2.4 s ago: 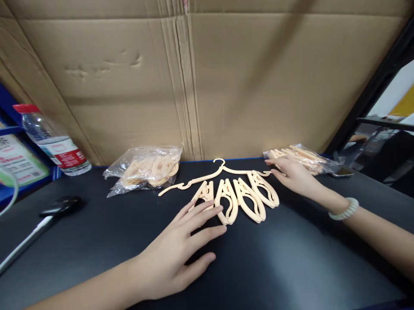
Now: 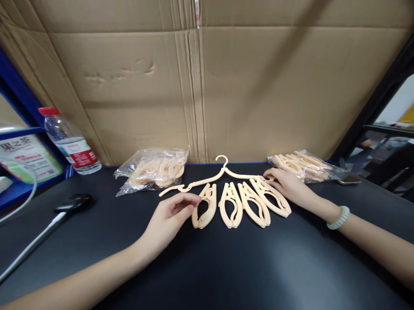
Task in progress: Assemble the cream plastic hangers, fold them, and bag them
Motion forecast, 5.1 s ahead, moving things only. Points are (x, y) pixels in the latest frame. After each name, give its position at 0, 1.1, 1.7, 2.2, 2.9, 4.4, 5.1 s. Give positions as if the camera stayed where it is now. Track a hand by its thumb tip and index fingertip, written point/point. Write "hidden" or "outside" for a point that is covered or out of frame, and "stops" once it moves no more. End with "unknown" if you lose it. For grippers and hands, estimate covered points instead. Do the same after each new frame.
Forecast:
cream folding plastic hanger: (223, 173) (230, 174) (216, 178) (220, 181) (217, 179) (228, 235) (226, 233)
left hand: (196, 205)/(201, 203) (188, 196)/(180, 176) (195, 199)/(199, 193) (199, 201)/(202, 196) (197, 197)/(197, 193) (219, 225)/(217, 214) (219, 225)/(219, 219)
right hand: (267, 179)/(263, 178) (278, 175)/(280, 180) (268, 189)/(268, 185) (275, 187)/(260, 186) (267, 185)/(257, 182) (259, 245)/(235, 229) (262, 266)/(235, 244)

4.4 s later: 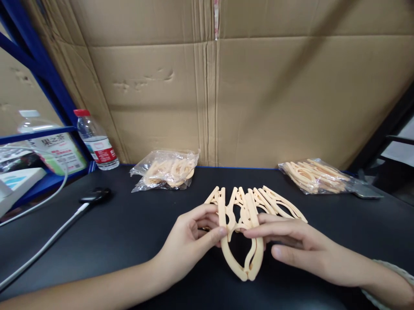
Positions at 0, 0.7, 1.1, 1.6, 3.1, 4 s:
cream folding plastic hanger: (241, 237) (238, 235) (237, 240) (193, 203) (201, 177) (203, 175)
cream folding plastic hanger: (214, 201) (214, 201) (214, 201) (214, 201) (218, 178) (220, 175)
cream folding plastic hanger: (237, 205) (237, 205) (237, 205) (237, 205) (235, 179) (235, 175)
cream folding plastic hanger: (264, 203) (264, 203) (264, 203) (264, 203) (252, 178) (252, 176)
cream folding plastic hanger: (285, 205) (285, 205) (285, 205) (285, 205) (271, 179) (268, 176)
left hand: (230, 227)/(227, 216) (230, 227)/(229, 221) (233, 228)/(233, 220) (195, 191)/(192, 189) (232, 210)/(229, 189) (215, 211)/(222, 210)
right hand: (270, 250)/(246, 232) (273, 271)/(246, 246) (272, 276)/(250, 261) (281, 204)/(270, 210) (242, 202)/(239, 181) (256, 203)/(248, 202)

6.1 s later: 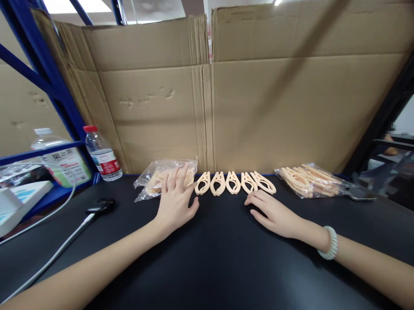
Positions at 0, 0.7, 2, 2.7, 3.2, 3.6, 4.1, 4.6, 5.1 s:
cream folding plastic hanger: (248, 183) (248, 183) (248, 183) (248, 183) (248, 183) (248, 183) (248, 184) (259, 193) (300, 209)
cream folding plastic hanger: (263, 183) (264, 181) (274, 199) (269, 238) (251, 215) (249, 214) (244, 212) stops
clear plastic bag: (166, 176) (237, 216) (243, 222) (239, 224) (237, 226) (239, 227) (241, 232) (235, 233) (239, 232)
left hand: (195, 196)/(197, 185) (214, 276)/(248, 249) (223, 256)/(247, 249) (222, 258)/(247, 250) (217, 259)/(252, 260) (218, 259)/(252, 262) (223, 264)/(249, 263) (221, 271)/(248, 268) (226, 270)/(250, 253)
right hand: (253, 210)/(246, 208) (271, 182)/(264, 179) (291, 199)/(284, 200) (282, 247)/(282, 258) (260, 229)/(258, 233) (259, 231)/(257, 228) (263, 189)/(246, 185) (270, 191)/(259, 190) (321, 212)/(318, 208)

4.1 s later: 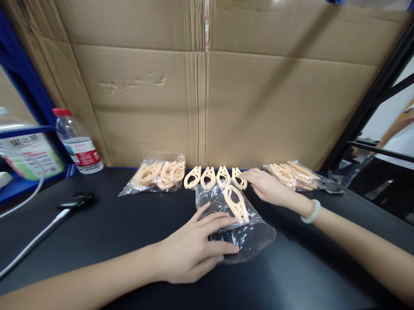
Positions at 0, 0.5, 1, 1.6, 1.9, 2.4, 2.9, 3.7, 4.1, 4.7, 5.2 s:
cream folding plastic hanger: (239, 178) (248, 188) (287, 201) (231, 229) (217, 211) (211, 207) (206, 207) (215, 204) stops
cream folding plastic hanger: (236, 203) (236, 203) (236, 203) (236, 203) (236, 203) (236, 203) (227, 205) (228, 205) (241, 206) stops
clear plastic bag: (233, 223) (230, 225) (231, 224) (228, 221) (226, 220) (225, 221) (223, 221) (226, 221) (229, 223) (232, 223) (234, 224)
left hand: (213, 255)/(238, 253) (211, 262)/(237, 257) (216, 260)/(239, 243) (216, 257)/(243, 230) (217, 259)/(243, 231) (216, 261)/(243, 230) (217, 262)/(244, 234) (215, 264)/(244, 239) (215, 265)/(232, 234) (217, 264)/(229, 229) (221, 266)/(228, 229)
right hand: (252, 183)/(237, 179) (258, 186)/(248, 185) (305, 202)/(303, 199) (243, 261)/(228, 252) (234, 248)/(229, 243) (227, 281)/(213, 245) outside/(208, 251) (226, 302)/(208, 231) (230, 300)/(233, 224) (228, 265)/(242, 242) (232, 178)/(218, 175)

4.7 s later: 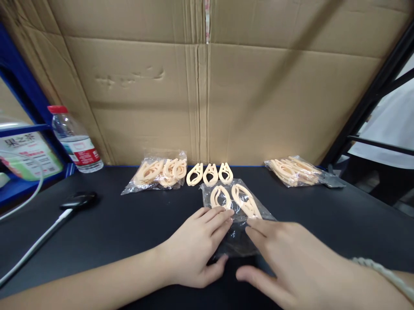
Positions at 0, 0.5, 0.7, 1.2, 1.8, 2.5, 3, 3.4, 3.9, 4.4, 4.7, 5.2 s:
cream folding plastic hanger: (210, 175) (210, 175) (210, 175) (210, 175) (210, 175) (210, 175) (210, 175) (210, 175) (222, 174) (236, 176) (245, 171) hidden
cream folding plastic hanger: (225, 173) (225, 175) (233, 174) (273, 174) (244, 216) (245, 208) (246, 199) stops
left hand: (225, 258)/(235, 224) (228, 260)/(233, 224) (228, 258)/(231, 223) (226, 255)/(241, 225) (224, 238)/(245, 217) (224, 238)/(244, 212) (220, 240)/(245, 216) (226, 244)/(243, 233) (225, 248)/(242, 235) (226, 246)/(243, 234) (225, 245)/(244, 232) (223, 243)/(244, 217)
right hand: (237, 258)/(248, 236) (235, 174)/(220, 171) (244, 175)/(236, 175) (282, 170)/(276, 168) (253, 249)/(254, 251) (241, 254)/(229, 230) (224, 252)/(227, 225) (226, 171)/(213, 168) (231, 172)/(225, 172) (246, 177)/(241, 176) (258, 168)/(252, 169) unknown

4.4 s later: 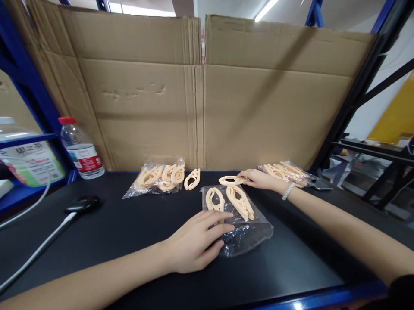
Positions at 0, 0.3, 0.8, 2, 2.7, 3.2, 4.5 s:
cream folding plastic hanger: (192, 179) (192, 179) (192, 179) (192, 179) (213, 177) (256, 234) hidden
cream folding plastic hanger: (232, 180) (239, 175) hidden (214, 198) stops
clear plastic bag: (235, 220) (235, 220) (232, 218) (235, 220) (234, 220) (235, 217) (235, 210)
left hand: (220, 242)/(236, 231) (219, 241)/(236, 229) (218, 240)/(236, 215) (218, 239)/(236, 213) (219, 240)/(235, 214) (217, 238)/(234, 213) (207, 226)/(214, 232)
right hand: (241, 181)/(236, 181) (251, 173)/(245, 173) unknown

